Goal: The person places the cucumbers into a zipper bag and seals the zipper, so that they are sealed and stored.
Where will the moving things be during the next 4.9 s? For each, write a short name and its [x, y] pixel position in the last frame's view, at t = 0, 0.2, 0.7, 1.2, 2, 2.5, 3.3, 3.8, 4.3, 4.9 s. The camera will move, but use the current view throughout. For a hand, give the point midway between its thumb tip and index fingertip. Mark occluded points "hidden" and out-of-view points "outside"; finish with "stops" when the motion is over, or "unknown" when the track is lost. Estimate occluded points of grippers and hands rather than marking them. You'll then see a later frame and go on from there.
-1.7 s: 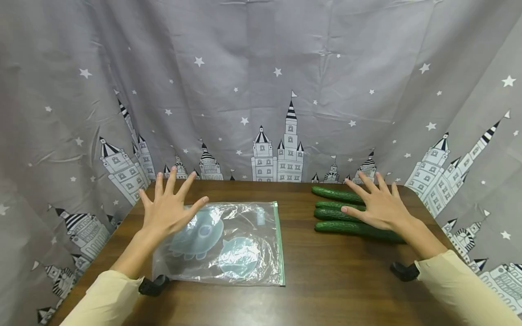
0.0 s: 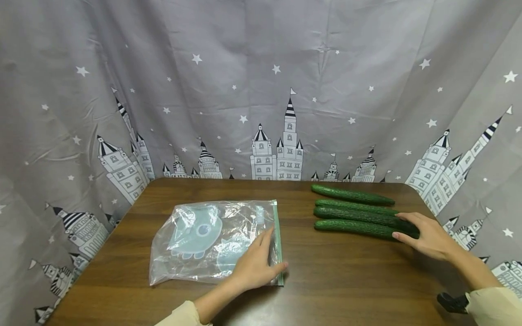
clear zipper bag: [220, 243] [220, 243] [219, 242] [219, 241] [223, 236] [222, 235] [219, 234] [223, 234] [228, 232] [231, 232]
green cucumber: [359, 228] [359, 228] [359, 228] [361, 229] [359, 221] [330, 218] [300, 215] [298, 217] [278, 215] [261, 215]
left hand: [270, 243] [269, 246] [264, 245] [262, 252] [259, 245] [257, 244] [256, 241] [258, 241] [263, 241] [267, 243]
right hand: [383, 224] [384, 227] [387, 232] [389, 236] [395, 220] [362, 213] [326, 212] [324, 213] [304, 210] [284, 210]

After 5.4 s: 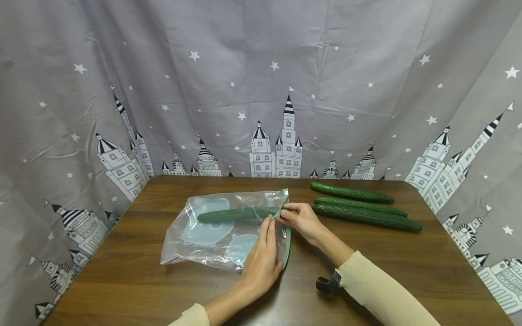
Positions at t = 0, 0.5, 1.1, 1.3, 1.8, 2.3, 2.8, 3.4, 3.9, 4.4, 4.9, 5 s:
green cucumber: [243, 214] [237, 216] [232, 217] [231, 219] [229, 224] stops
left hand: [268, 240] [266, 239] [264, 240] [264, 239] [263, 240] [262, 239] [260, 238] stops
right hand: [269, 210] [266, 214] [266, 215] [273, 212] [287, 212] [304, 207] [322, 202] [353, 198] [376, 201] [394, 216] [393, 224] [394, 224]

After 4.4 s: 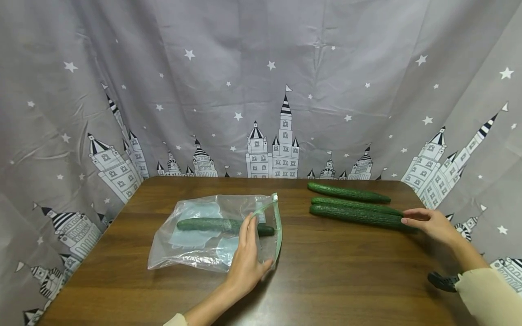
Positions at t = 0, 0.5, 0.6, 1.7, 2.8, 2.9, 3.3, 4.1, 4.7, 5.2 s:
green cucumber: [364, 216] [367, 218] [366, 217] [366, 206] [322, 209] [316, 211] [299, 213] [274, 210] [258, 211] [242, 212]
right hand: [390, 216] [390, 224] [390, 224] [399, 207] [358, 203] [352, 203] [330, 205] [303, 204] [285, 207] [268, 207]

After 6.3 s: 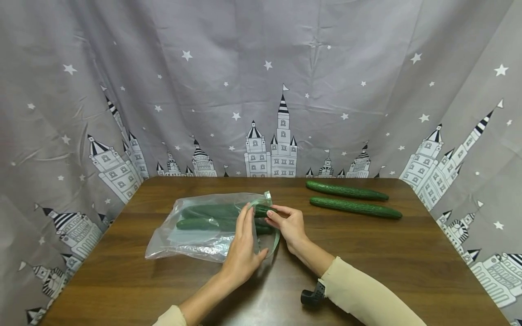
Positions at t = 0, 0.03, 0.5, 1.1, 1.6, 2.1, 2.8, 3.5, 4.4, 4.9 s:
green cucumber: [356, 207] [356, 207] [356, 207] [356, 207] [356, 207] [356, 207] [356, 207] [356, 209] [353, 195] [344, 202]
right hand: [259, 209] [258, 209] [256, 215] [273, 207] [293, 202] [316, 197] [354, 196] [373, 212] [382, 204] [376, 205]

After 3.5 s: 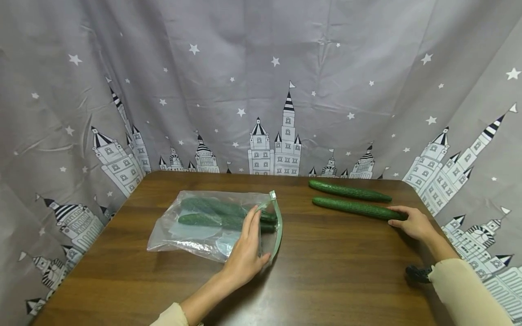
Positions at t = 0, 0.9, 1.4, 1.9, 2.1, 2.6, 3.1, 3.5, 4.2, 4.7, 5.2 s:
green cucumber: [359, 209] [357, 196] [348, 202] [329, 213] [321, 214] [304, 219] [295, 218] [284, 219] [263, 219] [249, 222] [240, 224]
right hand: [375, 213] [385, 205] [379, 206] [362, 210] [355, 210] [337, 213] [327, 211] [316, 212] [294, 212] [278, 215] [267, 217]

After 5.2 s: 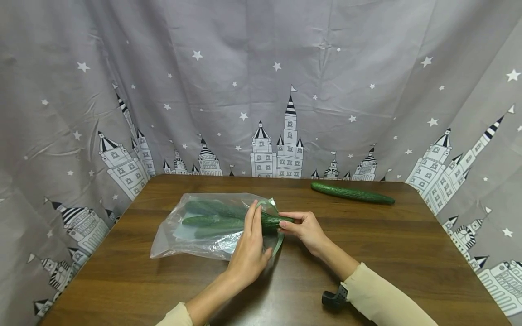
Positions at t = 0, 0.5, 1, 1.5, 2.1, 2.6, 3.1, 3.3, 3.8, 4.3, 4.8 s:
green cucumber: [243, 225] [228, 230] [220, 241] stops
left hand: [257, 227] [255, 227] [249, 225] [245, 228] stops
right hand: [270, 219] [256, 225] [255, 226] [271, 220] [303, 205] [331, 194] [359, 187] [367, 190] [370, 200] [369, 201] [377, 197]

